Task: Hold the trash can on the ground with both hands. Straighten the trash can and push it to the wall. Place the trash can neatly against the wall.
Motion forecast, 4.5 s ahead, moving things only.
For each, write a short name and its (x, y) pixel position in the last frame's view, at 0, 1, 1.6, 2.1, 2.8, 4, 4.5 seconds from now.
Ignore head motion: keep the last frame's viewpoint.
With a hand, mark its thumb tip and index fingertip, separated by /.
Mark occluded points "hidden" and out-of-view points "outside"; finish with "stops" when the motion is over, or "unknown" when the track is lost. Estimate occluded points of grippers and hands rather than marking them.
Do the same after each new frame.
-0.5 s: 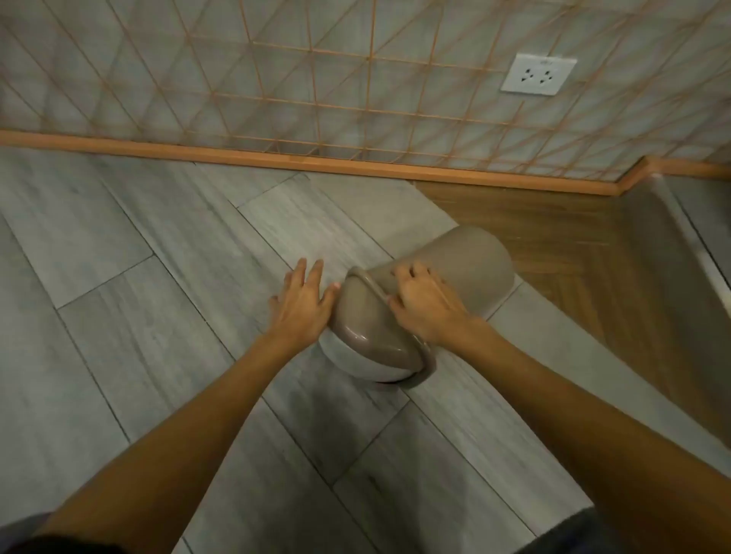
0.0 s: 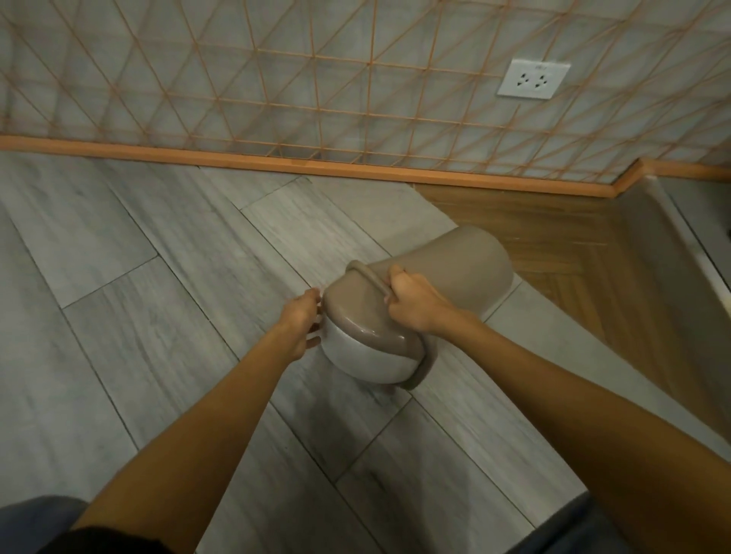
taupe trash can with white swing lid: (413, 304) (419, 248) (422, 261) (426, 261) (427, 190) (424, 141) (425, 143)
left hand: (318, 290)/(326, 301) (344, 212)/(366, 250) (371, 228)/(351, 240) (406, 311)/(374, 221) (405, 215)/(386, 162) (413, 143)/(382, 123) (409, 145)/(370, 114)
right hand: (392, 294)/(392, 290) (493, 230)/(483, 229) (508, 268)/(501, 231) (469, 332)/(492, 230) (462, 224)/(479, 164) (460, 152)/(471, 129) (464, 152)/(489, 119)

